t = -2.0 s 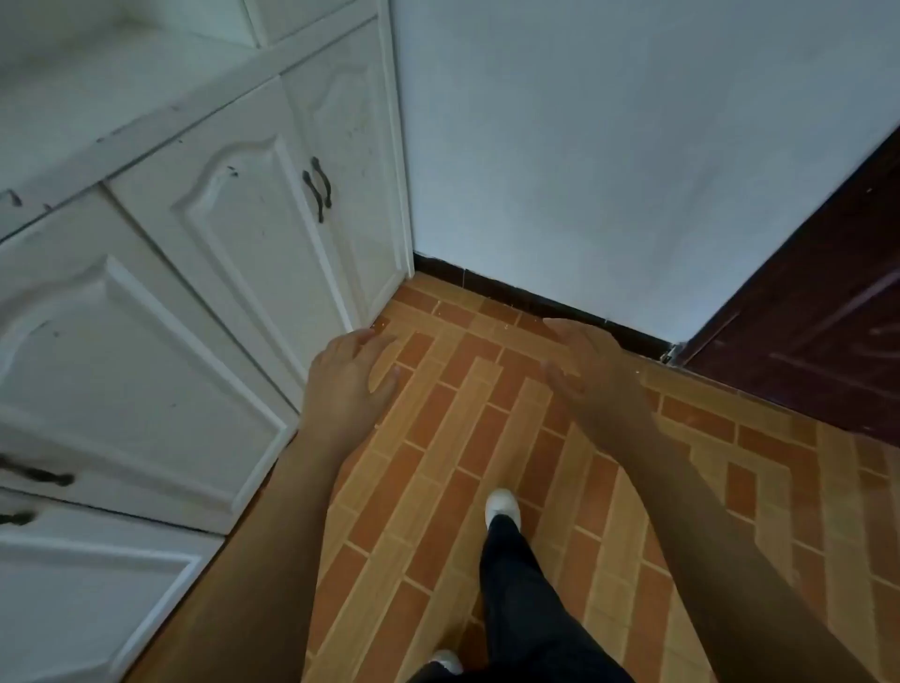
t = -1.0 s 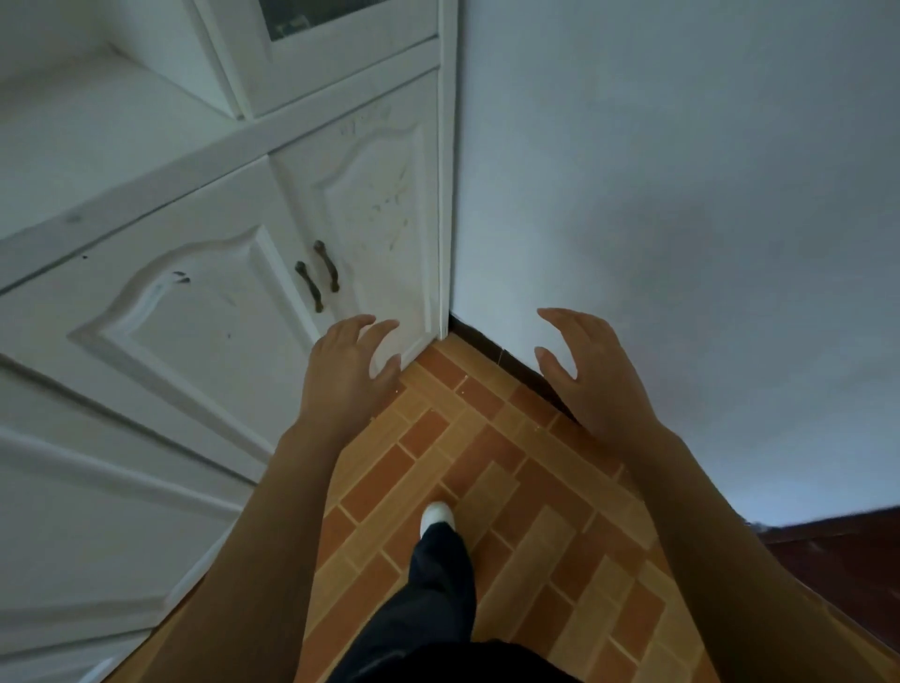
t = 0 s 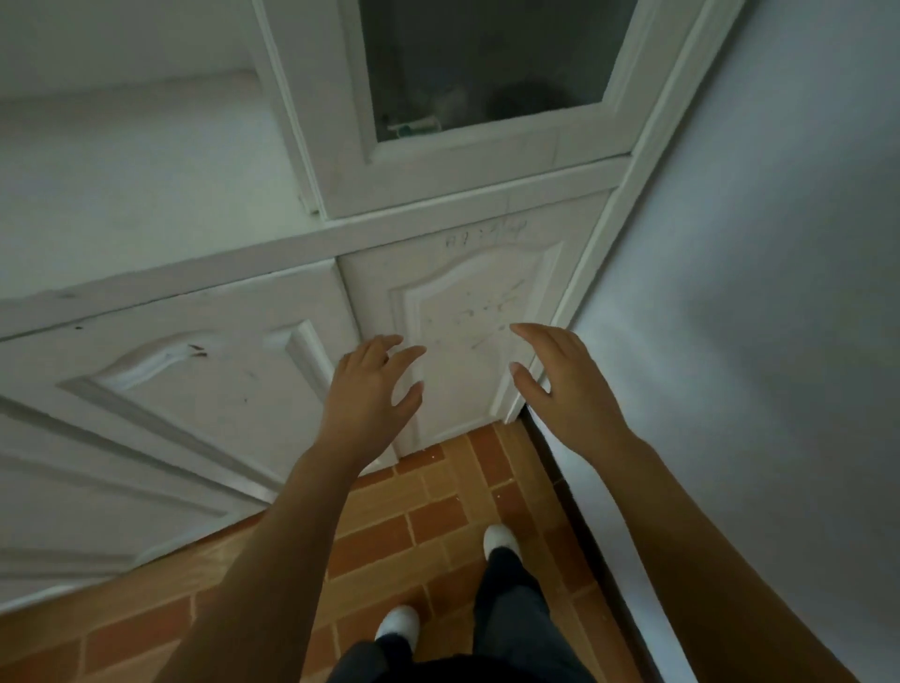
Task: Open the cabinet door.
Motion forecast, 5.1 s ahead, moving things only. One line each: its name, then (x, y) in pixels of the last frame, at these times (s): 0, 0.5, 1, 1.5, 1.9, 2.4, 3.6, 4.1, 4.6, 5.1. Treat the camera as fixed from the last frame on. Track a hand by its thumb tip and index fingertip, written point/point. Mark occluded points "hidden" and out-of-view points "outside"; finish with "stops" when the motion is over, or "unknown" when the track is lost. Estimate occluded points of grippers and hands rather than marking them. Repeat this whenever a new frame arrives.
white glass-paneled cabinet door with stickers: (485, 77) (485, 77) (485, 77) (485, 77) (485, 77) outside outside outside outside outside
left hand: (418, 385)/(418, 352) (422, 356)/(404, 324) (349, 269)/(316, 229) (230, 89)/(180, 6) (238, 38)/outside (252, 21)/outside (216, 7)/outside (233, 15)/outside (236, 21)/outside (228, 20)/outside
right hand: (512, 362)/(511, 322) (512, 294)/(496, 257) (485, 212)/(459, 167) outside outside outside outside outside outside outside

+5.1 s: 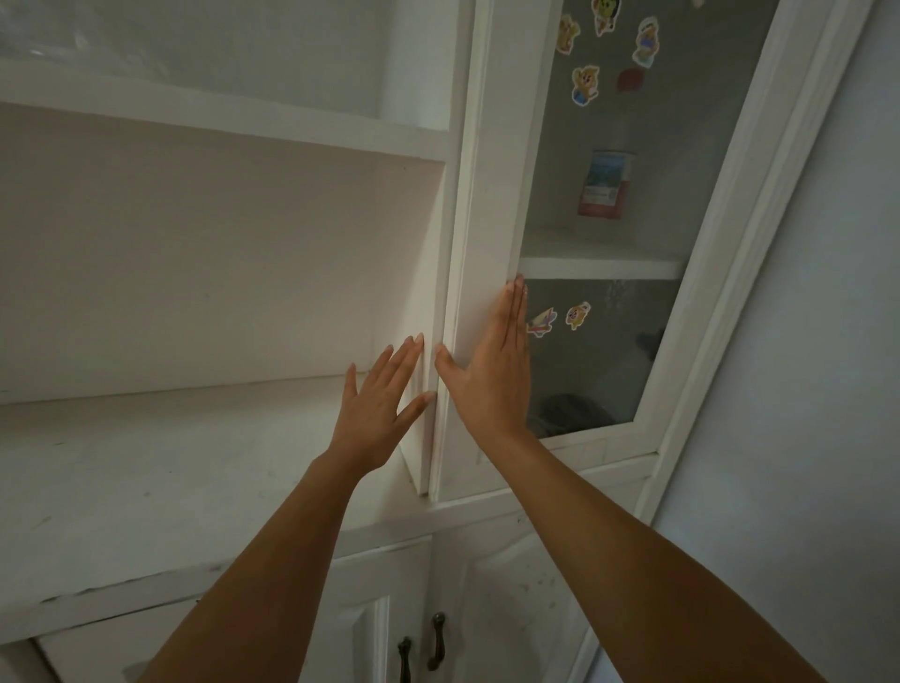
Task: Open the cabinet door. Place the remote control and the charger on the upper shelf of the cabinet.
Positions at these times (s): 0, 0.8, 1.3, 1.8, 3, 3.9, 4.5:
white glass-paneled cabinet door with stickers: (609, 218) (639, 223) (702, 245) (879, 267) outside (743, 423) (743, 423)
left hand: (432, 393)/(417, 337) (436, 395)/(413, 338) (483, 428)/(453, 367) (707, 519)/(686, 431) outside (650, 477)/(651, 431) (507, 487)/(507, 446)
right hand: (433, 335)/(512, 279) (472, 382)/(568, 298) (564, 442)/(664, 335) (866, 554)/outside outside (841, 499)/(844, 440) (628, 502)/(629, 459)

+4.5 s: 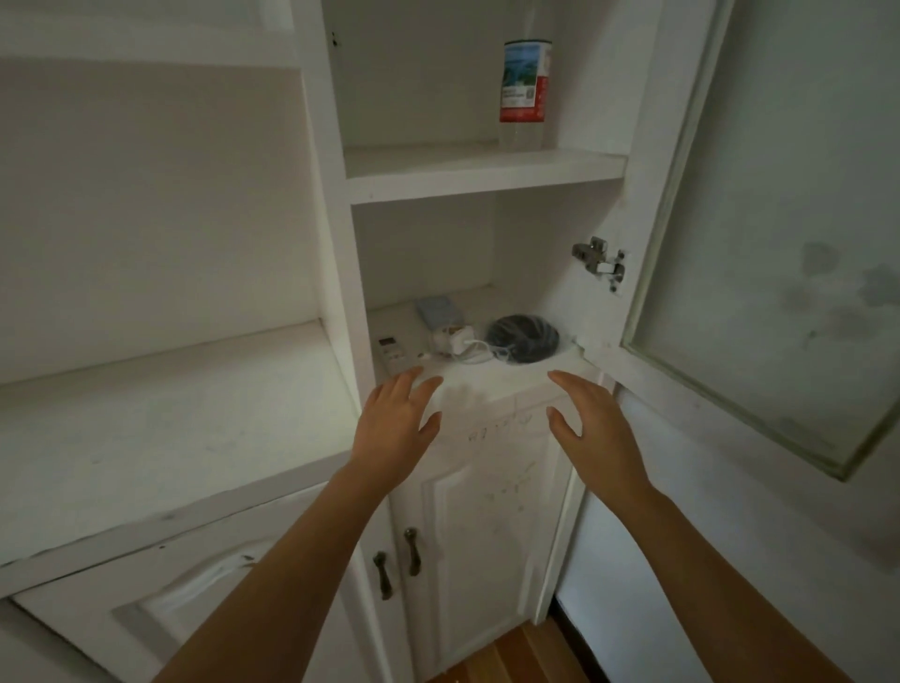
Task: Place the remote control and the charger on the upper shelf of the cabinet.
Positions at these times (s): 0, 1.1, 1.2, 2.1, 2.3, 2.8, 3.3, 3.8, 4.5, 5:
white remote control: (394, 355) (394, 355) (394, 355) (387, 346) (384, 347) (390, 343) (407, 350) (417, 377) (163, 553) outside
white charger with cable: (457, 341) (457, 341) (457, 341) (447, 340) (444, 342) (446, 338) (483, 328) (496, 351) (349, 475) (59, 578)
left hand: (439, 409)/(438, 371) (424, 382)/(393, 347) (420, 377)/(389, 345) (401, 370)/(379, 330) (398, 372)/(376, 330) (405, 368)/(381, 326) (428, 379)/(399, 336) (444, 417)/(406, 367) (200, 618)/(86, 564) outside
right hand: (549, 407)/(550, 367) (513, 356)/(509, 331) (512, 355)/(507, 331) (441, 359)/(440, 315) (439, 364)/(434, 321) (443, 350)/(435, 320) (476, 344)/(478, 311) (487, 370)/(492, 331) (329, 505)/(336, 439) (35, 626)/(40, 539)

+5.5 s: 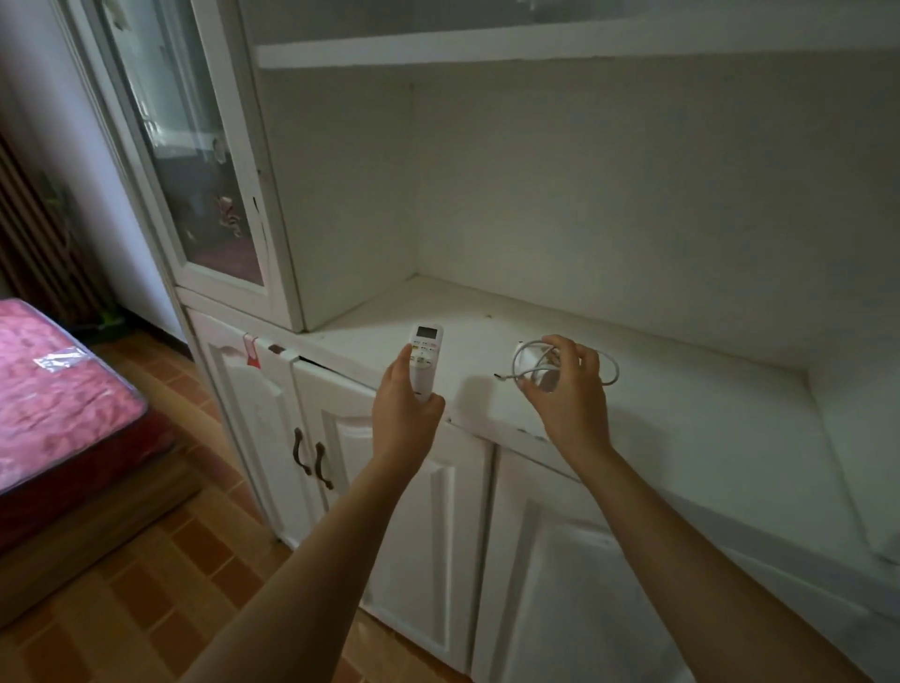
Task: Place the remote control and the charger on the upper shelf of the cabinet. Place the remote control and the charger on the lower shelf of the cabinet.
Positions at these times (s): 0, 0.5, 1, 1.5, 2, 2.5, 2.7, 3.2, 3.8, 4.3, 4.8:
white remote control: (423, 360) (417, 301) (405, 266) (410, 274) (411, 278) (412, 277) (412, 276) (402, 266) (402, 266) hidden hidden
white charger with cable: (539, 363) (502, 311) (466, 278) (446, 278) (447, 279) (452, 280) (449, 278) (443, 274) (443, 274) hidden hidden
left hand: (437, 395)/(408, 341) (425, 331)/(410, 292) (407, 288)/(407, 261) (410, 297)/(409, 271) (411, 301)/(408, 276) (411, 299)/(408, 276) (414, 298)/(407, 275) (413, 274)/(409, 248) (490, 288)/(500, 268) (653, 381)/(681, 354) outside
right hand: (520, 378)/(542, 339) (489, 322)/(505, 293) (455, 289)/(475, 265) (437, 285)/(458, 272) (438, 289)/(459, 279) (459, 297)/(466, 285) (452, 291)/(462, 277) (455, 282)/(473, 260) (537, 294)/(560, 267) (714, 433)/(763, 411) outside

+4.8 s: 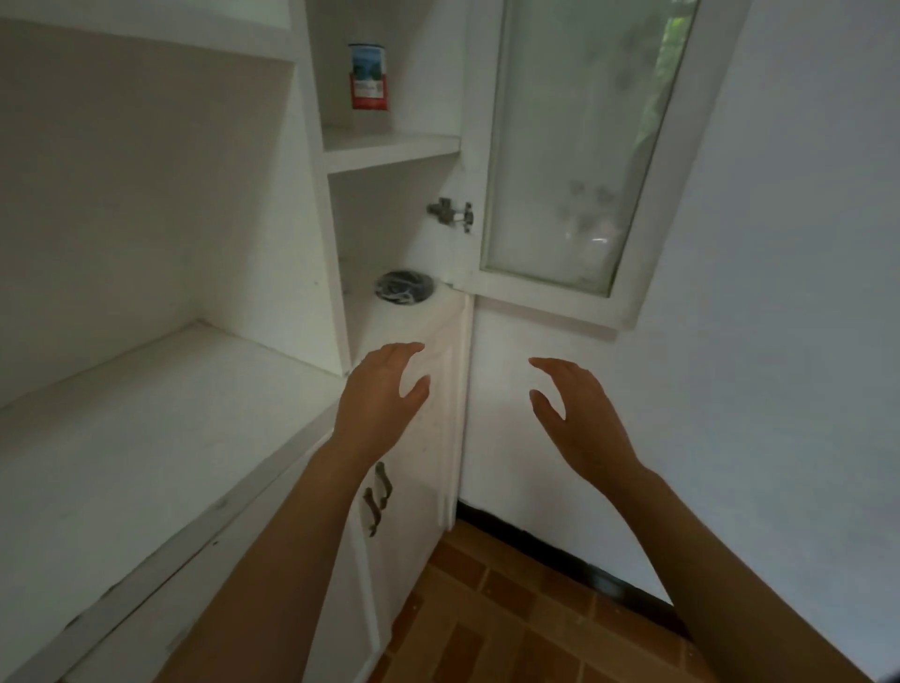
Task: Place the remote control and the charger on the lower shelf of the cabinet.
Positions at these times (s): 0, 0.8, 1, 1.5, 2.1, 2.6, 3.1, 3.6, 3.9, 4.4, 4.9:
light blue power bank: hidden (327, 283) (327, 283) (327, 283) (327, 283) (326, 279) (332, 273) (337, 274) (353, 278) (366, 280) (375, 290)
black round item in clear plastic bag: (404, 287) (404, 287) (404, 287) (404, 287) (404, 287) (404, 287) (407, 286) (412, 292) (422, 300) (430, 309) (428, 309)
left hand: (427, 376)/(419, 343) (417, 317)/(403, 296) (410, 302)/(396, 283) (376, 292)/(355, 280) (352, 285)/(320, 276) (352, 283)/(311, 274) (357, 278)/(314, 265) (363, 283)/(326, 269) (377, 290)/(344, 273) (389, 294)/(357, 273) (400, 308)/(364, 280)
right hand: (531, 391)/(530, 356) (490, 318)/(487, 299) (466, 302)/(463, 285) (421, 283)/(418, 268) (418, 280)/(413, 265) (417, 281)/(412, 267) (404, 300)/(398, 281) (413, 302)/(405, 287) (436, 322)/(417, 295) (450, 333)/(432, 304) (448, 334)/(438, 303)

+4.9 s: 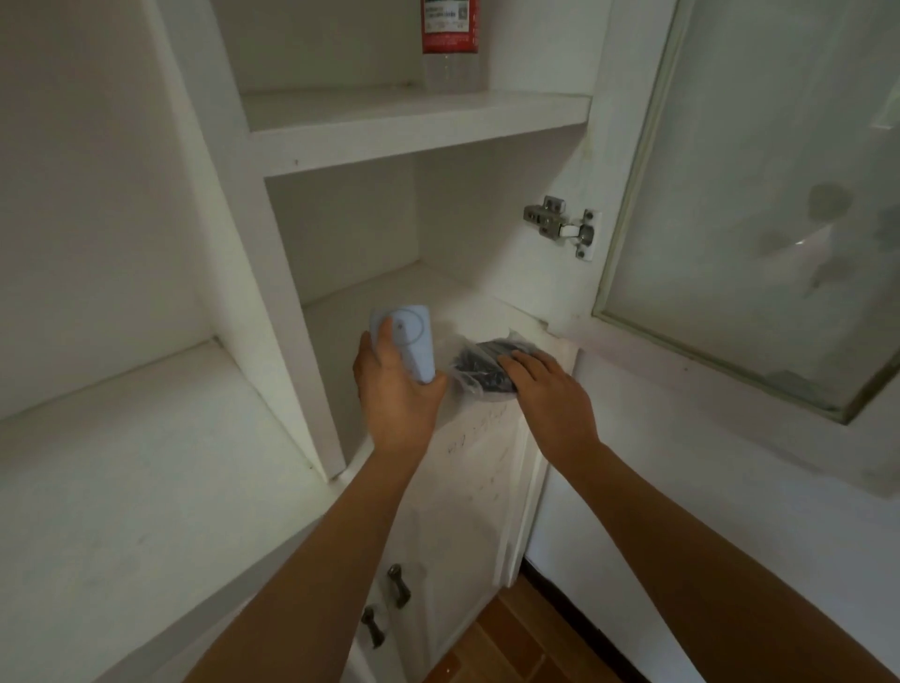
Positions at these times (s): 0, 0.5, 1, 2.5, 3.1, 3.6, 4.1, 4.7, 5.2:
light blue power bank: (406, 344) (446, 427) outside outside outside outside outside outside outside
black round item in clear plastic bag: (495, 368) (548, 427) (441, 596) outside outside outside outside outside outside
left hand: (440, 376)/(392, 326) (493, 466)/(421, 395) outside outside outside outside outside outside outside
right hand: (517, 414)/(509, 366) (577, 474)/(571, 421) (501, 632)/(474, 572) outside outside outside outside outside outside

